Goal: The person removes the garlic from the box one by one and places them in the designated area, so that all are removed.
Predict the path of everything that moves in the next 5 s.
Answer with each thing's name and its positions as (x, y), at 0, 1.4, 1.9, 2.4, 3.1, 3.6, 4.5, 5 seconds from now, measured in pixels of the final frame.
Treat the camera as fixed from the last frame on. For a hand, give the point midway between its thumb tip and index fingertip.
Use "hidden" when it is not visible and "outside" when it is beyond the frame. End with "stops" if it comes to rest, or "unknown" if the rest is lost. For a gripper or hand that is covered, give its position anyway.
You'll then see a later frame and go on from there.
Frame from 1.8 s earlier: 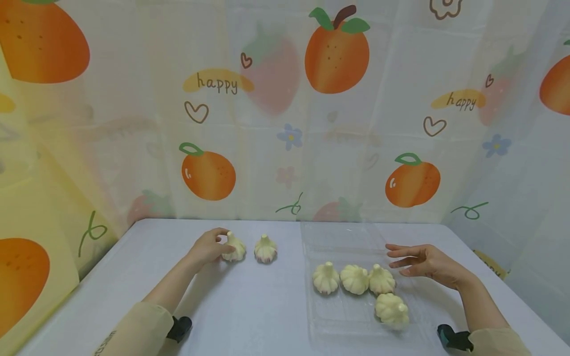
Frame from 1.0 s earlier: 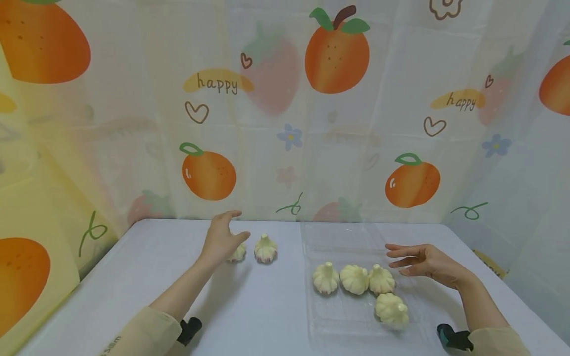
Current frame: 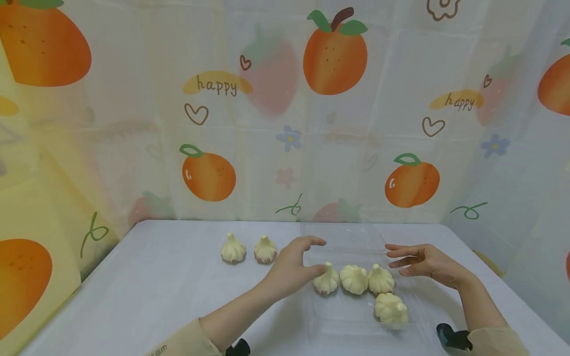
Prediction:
white garlic bulb: (391, 311) (391, 311) (394, 310) (394, 311) (394, 309) (398, 299) (366, 243) (317, 220)
left hand: (321, 254) (396, 298) (399, 304) (394, 310) (394, 308) (398, 297) (366, 236) (316, 215)

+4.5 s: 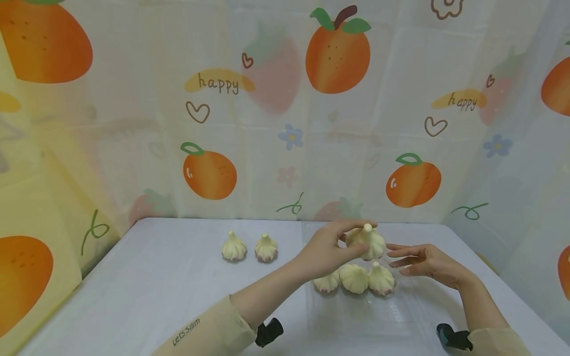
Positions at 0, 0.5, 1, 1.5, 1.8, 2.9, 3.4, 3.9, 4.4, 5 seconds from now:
white garlic bulb: (367, 243) (318, 220) (262, 215) (228, 216) (214, 221) (202, 234) (204, 241) (207, 244) stops
left hand: (367, 236) (318, 214) (262, 209) (225, 209) (212, 212) (195, 226) (199, 232) (202, 236) stops

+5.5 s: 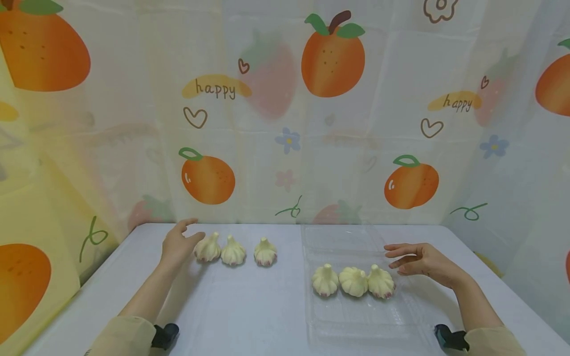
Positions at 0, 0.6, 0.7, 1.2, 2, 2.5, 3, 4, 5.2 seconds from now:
white garlic bulb: (325, 281) (325, 281) (325, 281) (325, 281) (325, 281) (325, 281) (326, 282) (327, 281) (324, 263)
left hand: (196, 226) (229, 218) (237, 219) (280, 228) (327, 257) (331, 267) (324, 272) (323, 270) (316, 253)

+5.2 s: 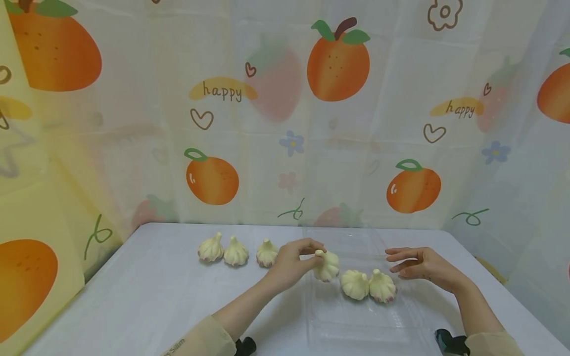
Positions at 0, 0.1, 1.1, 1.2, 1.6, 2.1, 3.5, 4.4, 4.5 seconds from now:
white garlic bulb: (326, 265) (323, 264) (279, 263) (277, 264) (268, 268) (262, 274) (261, 282) stops
left hand: (319, 254) (316, 254) (273, 254) (271, 255) (262, 259) (258, 264) (259, 270) stops

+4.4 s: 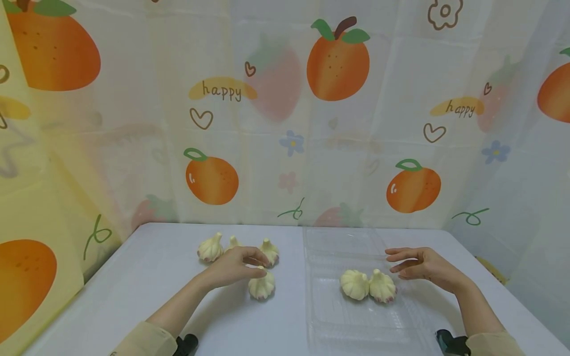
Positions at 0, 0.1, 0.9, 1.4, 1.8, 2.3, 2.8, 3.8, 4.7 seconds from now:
left hand: (262, 267) (262, 267) (279, 257) (307, 255) (335, 262) (355, 269) (358, 273) (356, 286) (356, 286)

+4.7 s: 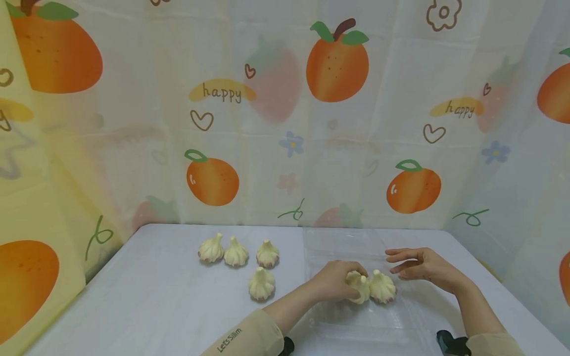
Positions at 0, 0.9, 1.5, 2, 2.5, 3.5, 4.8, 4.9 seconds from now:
white garlic bulb: (358, 287) (340, 267) (311, 256) (274, 247) (243, 253) (227, 273) (228, 282) (228, 282)
left hand: (356, 286) (340, 265) (311, 254) (275, 243) (244, 248) (229, 268) (230, 276) (230, 277)

